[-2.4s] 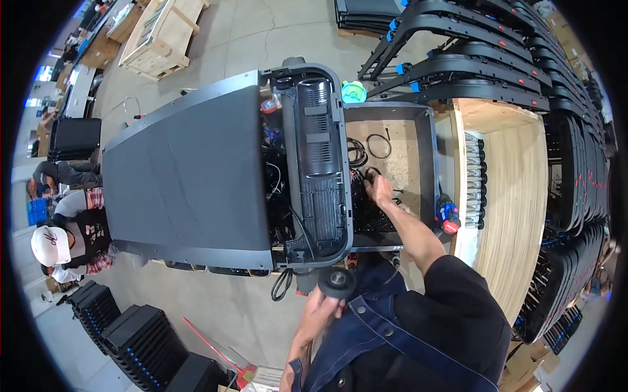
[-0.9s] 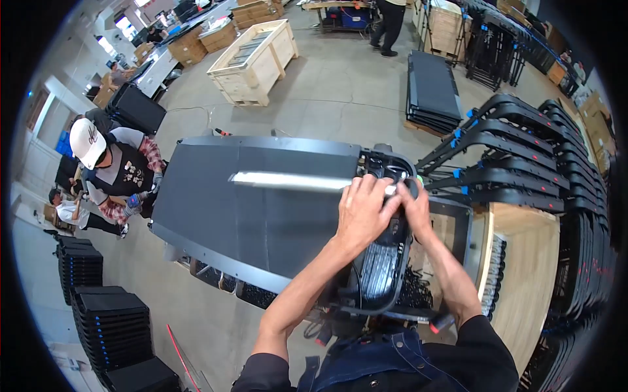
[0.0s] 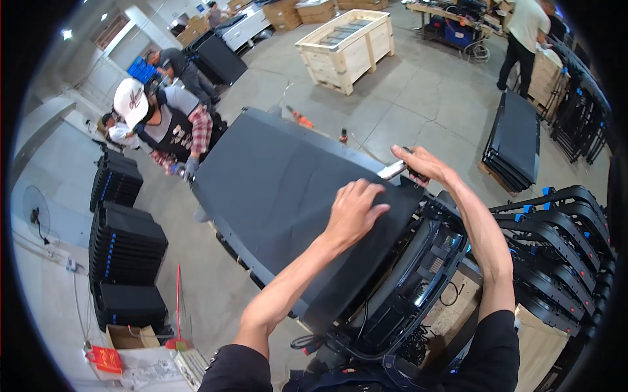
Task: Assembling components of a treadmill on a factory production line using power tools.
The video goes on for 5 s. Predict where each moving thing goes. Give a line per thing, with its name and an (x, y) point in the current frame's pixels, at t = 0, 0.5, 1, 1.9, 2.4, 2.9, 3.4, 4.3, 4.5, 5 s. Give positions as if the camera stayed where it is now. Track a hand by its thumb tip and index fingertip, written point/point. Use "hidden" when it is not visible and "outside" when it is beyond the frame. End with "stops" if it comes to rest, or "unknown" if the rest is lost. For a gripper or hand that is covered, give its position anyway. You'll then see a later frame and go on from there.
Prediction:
steel roller with black pulley: (392, 171) (393, 183) (398, 176) (442, 208) (439, 211) hidden hidden hidden hidden hidden
black rubber drive belt loop: (412, 165) (403, 177) (405, 169) (445, 205) (446, 204) hidden hidden hidden hidden hidden
left hand: (381, 210)/(378, 195) (304, 319)/(300, 312) (306, 312)/(304, 309) (325, 343)/(321, 342) (340, 339)/(334, 334) (337, 333)/(330, 331) (334, 336)/(328, 330) (343, 327)/(348, 329) (341, 319)/(347, 325) (338, 327)/(343, 324)
right hand: (395, 147)/(405, 168) (391, 161)/(399, 167) (403, 162)/(419, 185) (446, 196)/(445, 211) (450, 193)/(451, 207) (418, 316)/(419, 318) (406, 340)/(407, 335) (358, 349)/(362, 350) (357, 348)/(360, 347) (353, 348)/(354, 341)

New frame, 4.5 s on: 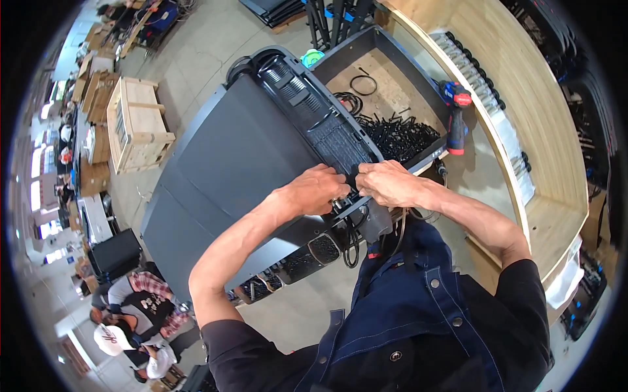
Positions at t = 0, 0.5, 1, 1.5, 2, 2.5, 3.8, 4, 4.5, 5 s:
blue and red cordless drill with long bit: (456, 106) (456, 106) (462, 103) (450, 178) (444, 166) (440, 156) (457, 104) (456, 104) (449, 120) (449, 120)
left hand: (328, 201)/(337, 196) (338, 206)/(338, 200) (339, 205)/(338, 201) (335, 210)/(334, 206) (335, 211)/(334, 206) (337, 211)/(341, 199) (279, 229)/(263, 222) (283, 225)/(266, 218) (246, 245)/(235, 234) (226, 260)/(214, 252)
right hand: (369, 192)/(369, 188) (367, 197)/(360, 193) (452, 111)/(458, 106) (447, 203)/(445, 186) (444, 193)/(438, 177) (441, 183)/(433, 167) (449, 116)/(455, 104) (454, 125)/(464, 106) (348, 264)/(345, 254) (318, 191)/(320, 184)

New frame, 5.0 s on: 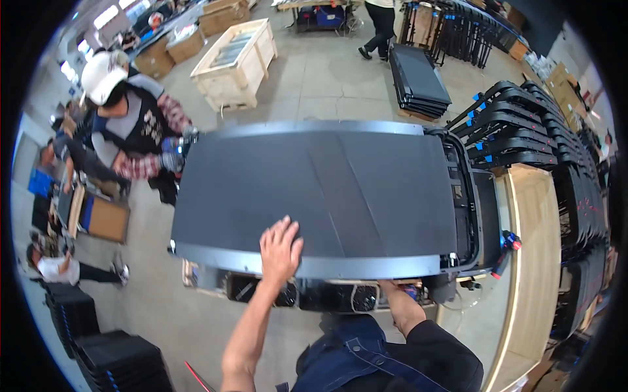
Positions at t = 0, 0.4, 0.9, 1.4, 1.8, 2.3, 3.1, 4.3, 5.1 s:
treadmill deck with black running belt: (324, 196) (324, 196) (324, 196) (324, 196) (324, 196) (324, 196) (324, 196) (360, 161) (350, 197)
left hand: (300, 241)/(295, 224) (293, 243)/(286, 225) (291, 240)/(286, 223) (290, 276)/(281, 237) unknown
right hand: (374, 246)/(377, 242) (376, 259)/(372, 256) (387, 257)/(379, 254) (378, 256)/(367, 254) (380, 244)/(372, 241) (380, 243)/(373, 240) (382, 244)/(372, 240) (382, 244)/(377, 236) (368, 304)/(356, 300)

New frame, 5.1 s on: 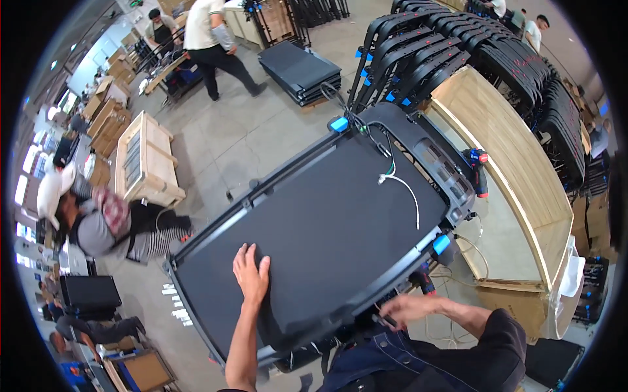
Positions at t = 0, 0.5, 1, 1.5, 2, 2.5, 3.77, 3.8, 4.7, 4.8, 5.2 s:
blue and red cordless drill with short bit: (422, 278) (422, 278) (418, 270) (429, 282) (437, 276) (450, 267) (452, 258) (453, 256) (474, 230) (475, 231) (469, 230)
black L-shaped plastic bracket: (383, 318) (367, 238) (367, 238) (367, 238) (367, 238) (367, 238) (367, 238) (367, 238) (409, 254) (412, 251) (416, 243)
black L-shaped plastic bracket: (387, 321) (375, 197) stops
left hand: (264, 256)/(252, 244) (272, 328)/(255, 318) (393, 300)/(388, 299) (391, 304)/(388, 304) (381, 305)/(381, 304) (349, 273)/(343, 270) (396, 267)/(398, 269) (395, 264)/(398, 266) (406, 259)/(401, 262) (408, 256)/(405, 260) (411, 246)/(410, 243)
right hand: (392, 314)/(381, 317) (408, 304)/(407, 294) (414, 280)/(426, 255) (449, 289)/(443, 277) (448, 288)/(439, 280) (454, 285)/(443, 274) (451, 277)/(443, 265) (451, 277)/(443, 265) (469, 252)/(460, 235) (469, 252)/(460, 236) (472, 248)/(465, 236)

